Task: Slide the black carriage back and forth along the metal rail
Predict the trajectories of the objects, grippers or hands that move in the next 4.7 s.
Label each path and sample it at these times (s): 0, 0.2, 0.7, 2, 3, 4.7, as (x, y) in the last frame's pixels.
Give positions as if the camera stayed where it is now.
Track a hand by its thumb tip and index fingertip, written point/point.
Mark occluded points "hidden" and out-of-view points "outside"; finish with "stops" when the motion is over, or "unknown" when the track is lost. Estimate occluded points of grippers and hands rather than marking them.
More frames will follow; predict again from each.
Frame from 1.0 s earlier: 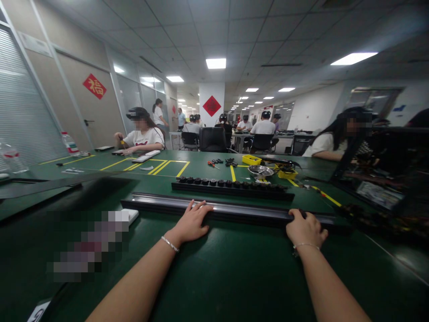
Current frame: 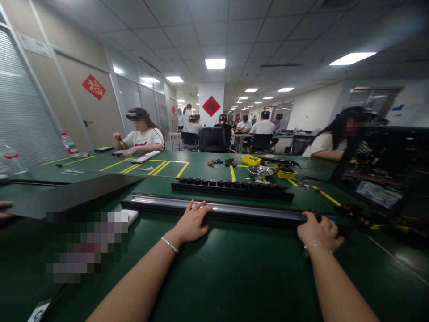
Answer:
small black carriage: (317, 217) (319, 218) (321, 218) (325, 220) (336, 223) (341, 222)
right hand: (306, 223)/(303, 214) (307, 223)/(304, 215) (308, 223)/(307, 214) (313, 226)/(311, 218) (320, 226)/(321, 218) (325, 226)/(325, 219)

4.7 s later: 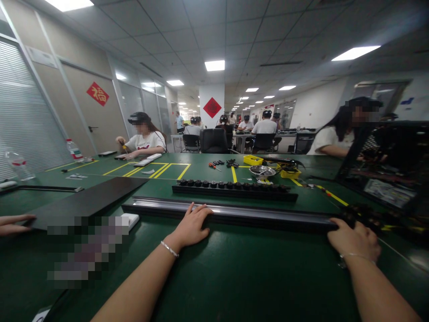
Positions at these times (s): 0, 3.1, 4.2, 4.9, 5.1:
small black carriage: (349, 223) (350, 213) hidden hidden hidden
long black strip with socket modules: (234, 191) (234, 191) (226, 189) (224, 188) (225, 185)
left hand: (206, 230)/(214, 214) (207, 228)/(212, 214) (218, 215)/(219, 205) (220, 221)/(220, 210) (220, 221)/(220, 209)
right hand: (331, 228)/(332, 220) (345, 215)/(342, 196) (228, 196)/(226, 184) (223, 194)/(222, 186) (224, 190)/(224, 182)

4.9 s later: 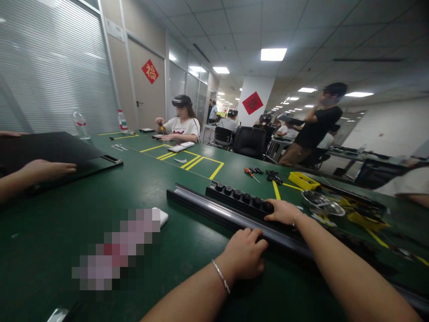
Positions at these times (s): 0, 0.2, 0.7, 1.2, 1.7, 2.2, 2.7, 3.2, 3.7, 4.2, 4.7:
long black strip with socket modules: (269, 212) (272, 210) (278, 209) (293, 255) (291, 282) (274, 265) (273, 261) (273, 271) (266, 263) (265, 262) (263, 260)
left hand: (265, 263)/(265, 247) (264, 263)/(265, 244) (264, 267)/(270, 253) (284, 307)/(289, 301) outside/(313, 306) (290, 295)/(294, 264) (281, 282)/(286, 254) (280, 288)/(290, 264) (280, 291)/(291, 268) (280, 292)/(292, 269) (280, 290)/(291, 266)
right hand: (266, 218)/(264, 206) (269, 215)/(268, 202) (273, 216)/(273, 199) (283, 264)/(281, 233) (283, 277)/(274, 256) (257, 255)/(249, 245) (298, 272)/(293, 250) outside outside/(399, 317) outside outside/(382, 313)

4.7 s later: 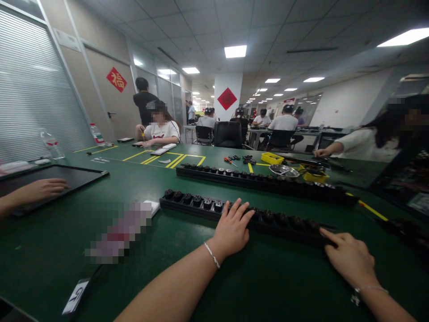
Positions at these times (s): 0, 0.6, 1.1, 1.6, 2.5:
long black strip with socket modules: (239, 217) (227, 211) stops
right hand: (327, 241)/(321, 231) (309, 237)/(303, 223) (292, 218)/(298, 210) (292, 219)/(292, 212) (298, 220)/(298, 213)

